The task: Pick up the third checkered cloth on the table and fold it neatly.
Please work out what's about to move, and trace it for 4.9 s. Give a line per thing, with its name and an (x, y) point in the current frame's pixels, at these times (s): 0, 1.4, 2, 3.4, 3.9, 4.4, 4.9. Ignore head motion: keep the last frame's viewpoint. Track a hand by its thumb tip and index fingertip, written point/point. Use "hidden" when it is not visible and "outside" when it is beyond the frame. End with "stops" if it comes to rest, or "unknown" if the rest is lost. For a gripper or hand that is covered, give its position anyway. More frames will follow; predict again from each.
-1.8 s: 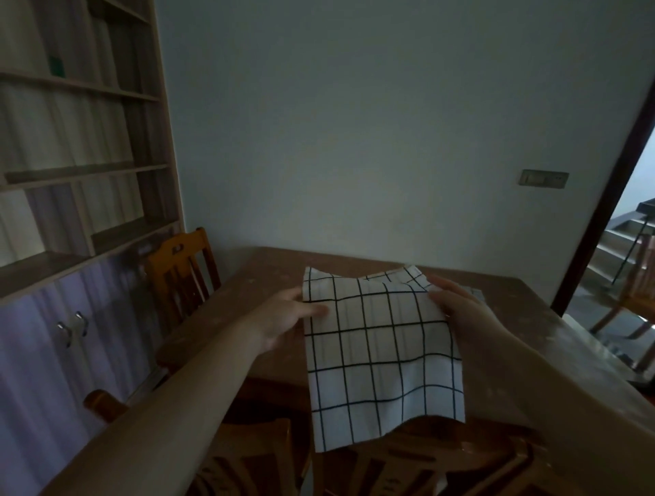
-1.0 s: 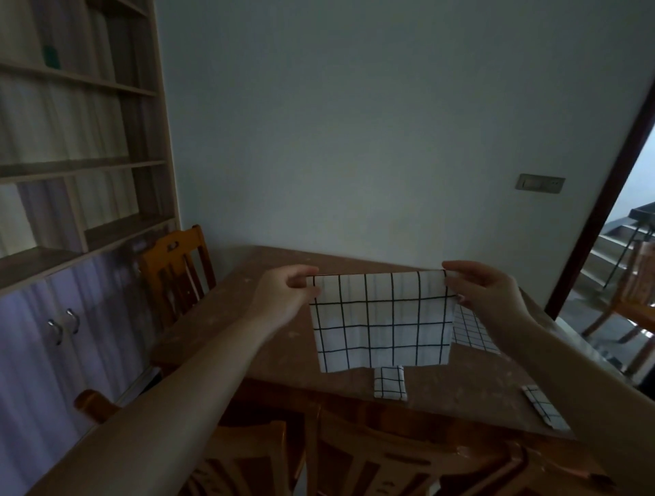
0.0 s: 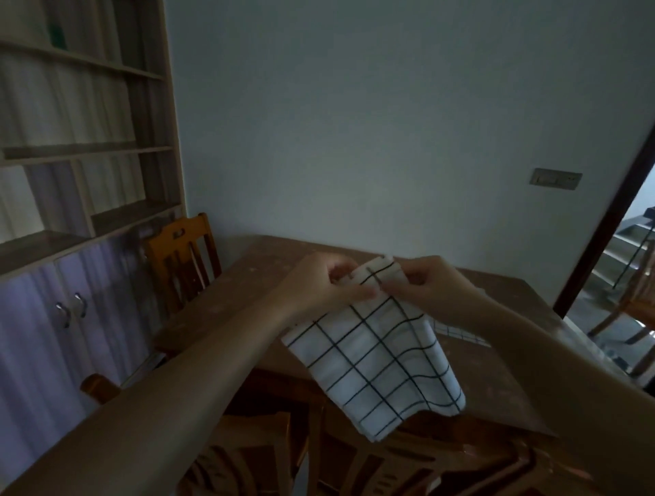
white checkered cloth: (379, 353) (371, 325) (375, 323) (382, 290) (430, 297) (428, 291) (424, 299)
left hand: (381, 286)/(370, 283) (342, 249)/(342, 259) (336, 249)/(341, 253) (415, 196)/(410, 203) (343, 171)/(384, 206) (381, 277)/(391, 272) (361, 237)/(380, 250)
right hand: (377, 279)/(376, 290) (436, 255)/(418, 268) (443, 255)/(420, 268) (443, 335)/(463, 349) (449, 250)/(437, 266) (471, 281)/(456, 281) (482, 282)/(489, 293)

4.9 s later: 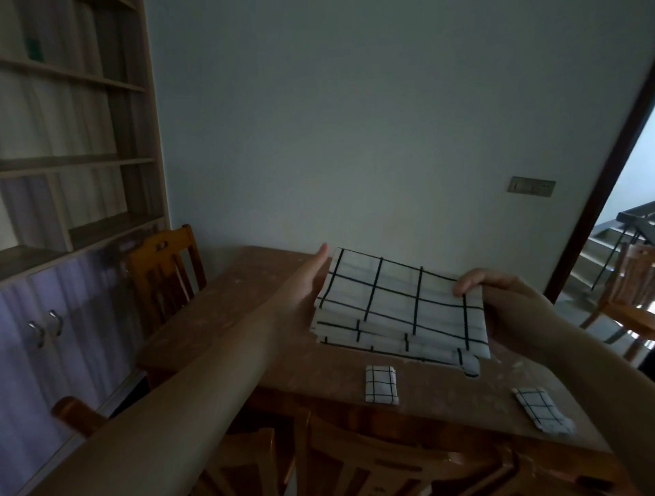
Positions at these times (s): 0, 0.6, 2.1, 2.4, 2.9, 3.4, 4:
white checkered cloth: (401, 309) (403, 311) (399, 365) (383, 326) (386, 309) (380, 299) (372, 314)
left hand: (338, 248)/(358, 261) (354, 307)/(342, 309) (361, 289)/(356, 307) (363, 281)/(371, 287) (368, 294)/(376, 311) (365, 288)/(368, 304) (359, 304)/(363, 313)
right hand: (457, 290)/(461, 301) (461, 305)/(440, 288) (398, 266)/(392, 287) (408, 246)/(401, 260) (413, 273)/(412, 299) (393, 334)/(403, 358) (383, 320)/(379, 338)

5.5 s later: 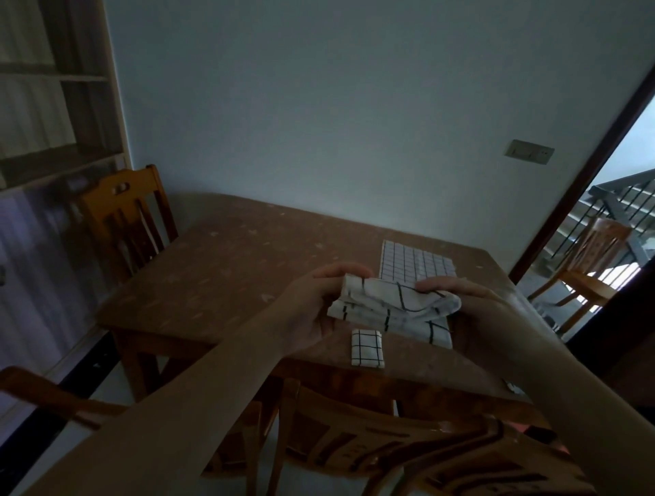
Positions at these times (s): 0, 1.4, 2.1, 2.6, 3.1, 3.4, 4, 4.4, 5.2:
white checkered cloth: (395, 309) (418, 360) (394, 323) (401, 314) (429, 313) (368, 319) (240, 315) (221, 323) (210, 316)
left hand: (355, 284)/(375, 280) (405, 321)/(400, 334) (369, 303)/(374, 319) (382, 310)/(384, 324) (409, 329)/(408, 331) (346, 330)/(347, 334) (218, 318)/(216, 311) (206, 323)/(205, 320) (194, 319)/(196, 312)
right hand: (431, 298)/(417, 296) (398, 287)/(404, 310) (413, 333)/(399, 342) (427, 347)/(424, 352) (446, 333)/(435, 329) (374, 344)/(372, 335) (251, 326)/(251, 315) (234, 328)/(236, 321) (225, 320)/(226, 317)

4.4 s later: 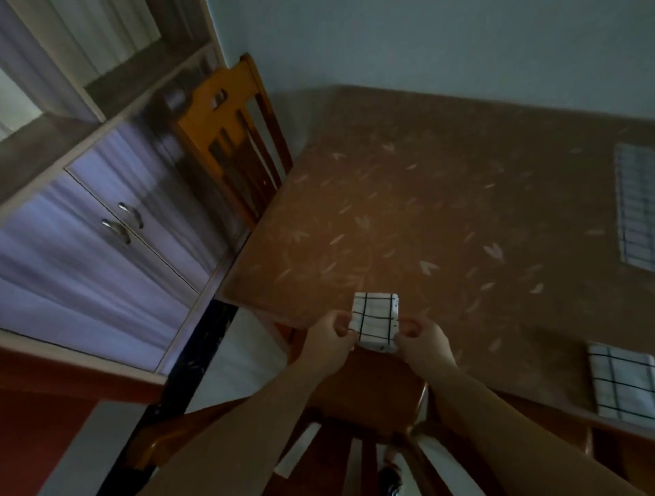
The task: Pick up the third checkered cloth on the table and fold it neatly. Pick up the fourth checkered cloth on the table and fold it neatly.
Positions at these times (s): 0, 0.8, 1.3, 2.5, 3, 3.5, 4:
white checkered cloth: (375, 320) (353, 299) (365, 302) stops
white checkered cloth: (638, 207) (638, 207) (638, 207) (638, 207) (638, 207) outside outside
left hand: (358, 328)/(353, 318) (337, 310)/(337, 296) (393, 313)/(385, 282) outside outside outside outside
right hand: (397, 336)/(396, 319) (378, 314)/(377, 305) (489, 349)/(491, 324) outside outside outside outside

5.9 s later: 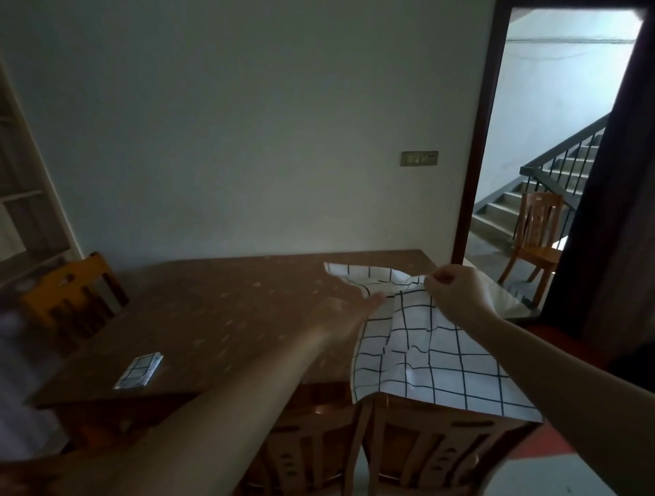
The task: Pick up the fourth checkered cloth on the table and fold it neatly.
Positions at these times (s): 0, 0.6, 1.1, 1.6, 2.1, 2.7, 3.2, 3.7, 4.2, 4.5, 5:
white checkered cloth: (425, 346) (346, 370) (322, 365) (315, 352) (312, 335) (305, 321) (311, 323) (320, 328) (325, 331) (317, 327) (335, 352)
left hand: (388, 291)/(369, 312) (358, 281)/(361, 282) (321, 264)/(317, 276) (332, 262)/(320, 275) (315, 237)/(307, 244) (305, 226)/(280, 247) (292, 225)/(277, 251) (290, 232)/(278, 256) (299, 234)/(288, 260) (325, 244)/(293, 260) (328, 287)/(330, 277)

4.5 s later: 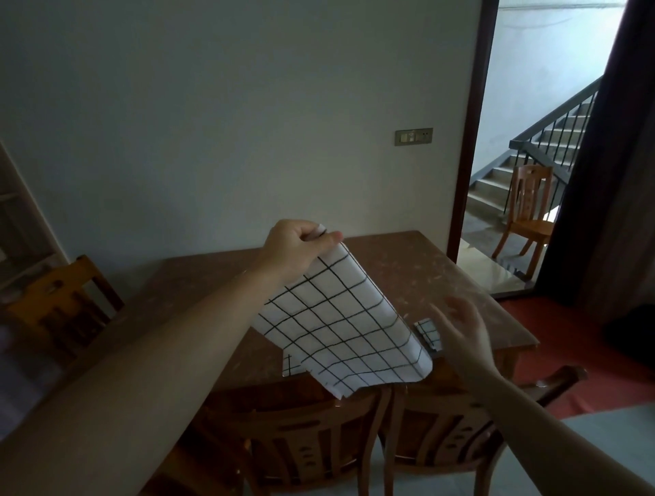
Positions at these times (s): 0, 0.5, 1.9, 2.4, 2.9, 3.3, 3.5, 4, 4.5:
white checkered cloth: (338, 322) (359, 348) (362, 298) (358, 290) (385, 304) (346, 319) (359, 338) (357, 308) (363, 298)
left hand: (341, 234)/(308, 253) (348, 280)/(349, 268) (304, 213)/(320, 224) (309, 217)/(315, 232) (325, 275)/(326, 281) (307, 252)/(315, 259) (319, 290)/(323, 291) (300, 253)/(311, 257) (304, 257)/(309, 256)
right hand: (428, 306)/(442, 296) (370, 269)/(371, 274) (440, 212)/(427, 222) (439, 185)/(442, 226) (432, 226)/(425, 238) (418, 290)/(406, 296) (426, 283)/(415, 288) (424, 274)/(433, 253) (431, 257)/(428, 254)

